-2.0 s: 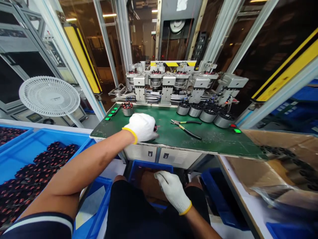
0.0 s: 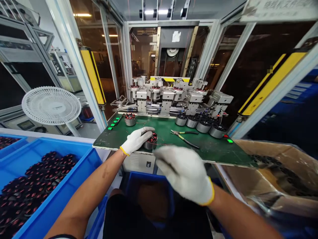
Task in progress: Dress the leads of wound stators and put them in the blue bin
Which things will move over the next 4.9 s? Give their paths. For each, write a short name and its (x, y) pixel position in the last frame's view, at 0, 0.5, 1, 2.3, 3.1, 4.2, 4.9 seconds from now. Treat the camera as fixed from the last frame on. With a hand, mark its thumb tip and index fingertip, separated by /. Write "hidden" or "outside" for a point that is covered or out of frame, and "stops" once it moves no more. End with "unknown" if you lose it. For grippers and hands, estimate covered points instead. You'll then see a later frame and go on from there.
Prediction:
right hand: (155, 153)/(150, 146) (161, 151)/(158, 150) (167, 133)/(161, 133) (165, 143)/(160, 140) (165, 148)/(163, 149) (170, 145)/(167, 146) (166, 148)/(165, 149)

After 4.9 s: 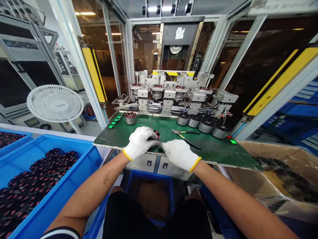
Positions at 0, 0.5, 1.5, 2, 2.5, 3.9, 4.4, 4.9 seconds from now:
left hand: (159, 142)/(155, 139) (159, 145)/(156, 139) (157, 144)/(156, 129) (156, 145)/(155, 129) (156, 146)/(156, 130) (158, 145)/(155, 130) (157, 146)/(156, 128) unknown
right hand: (166, 147)/(165, 148) (170, 137)/(166, 133) (160, 139)/(161, 131) (161, 138)/(161, 140) (163, 135)/(159, 146) (165, 132)/(165, 134) (163, 142)/(163, 140) (148, 138)/(144, 131)

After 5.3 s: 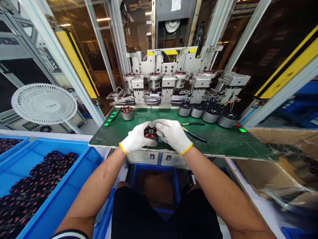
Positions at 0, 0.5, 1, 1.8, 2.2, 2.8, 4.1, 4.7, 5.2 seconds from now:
left hand: (156, 143)/(157, 127) (156, 143)/(157, 126) (156, 140)/(157, 127) (156, 140)/(161, 141) (154, 140)/(160, 137) (154, 152)/(158, 153) (154, 140)/(158, 136) (156, 143)/(160, 137) (160, 137)/(159, 136)
right hand: (158, 124)/(152, 125) (158, 127)/(153, 127) (160, 125)/(154, 125) (161, 146)/(158, 149) (162, 138)/(154, 129) (168, 138)/(163, 133) (172, 149)/(169, 148) (159, 147)/(161, 145) (165, 151)/(162, 150)

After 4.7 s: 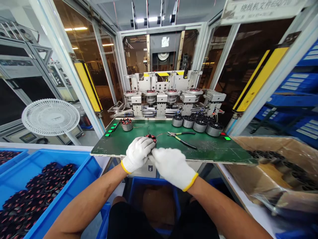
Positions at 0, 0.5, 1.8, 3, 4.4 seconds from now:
left hand: (152, 150)/(155, 144) (155, 145)/(154, 143) (150, 148)/(152, 133) (151, 151)/(152, 134) (147, 152)/(153, 136)
right hand: (154, 152)/(156, 151) (160, 157)/(157, 156) (144, 162)/(139, 149) (151, 148)/(157, 147) (149, 157)/(147, 165)

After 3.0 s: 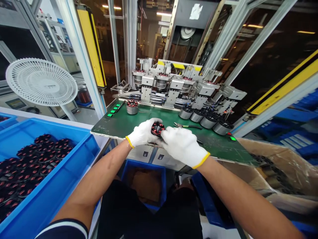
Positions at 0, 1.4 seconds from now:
right hand: (161, 137)/(166, 137) (156, 145)/(151, 153)

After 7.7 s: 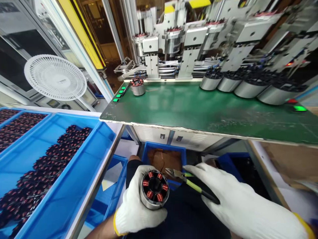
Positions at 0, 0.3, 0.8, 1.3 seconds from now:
wound stator with copper coils: (155, 189) (156, 194) (153, 196) (153, 198)
left hand: (158, 208)/(153, 171) (157, 215)/(154, 175) (156, 224)/(155, 177) (150, 225)/(155, 178)
right hand: (208, 194)/(189, 167) (205, 195)/(183, 171) (208, 185)/(186, 164) (216, 193)/(181, 165)

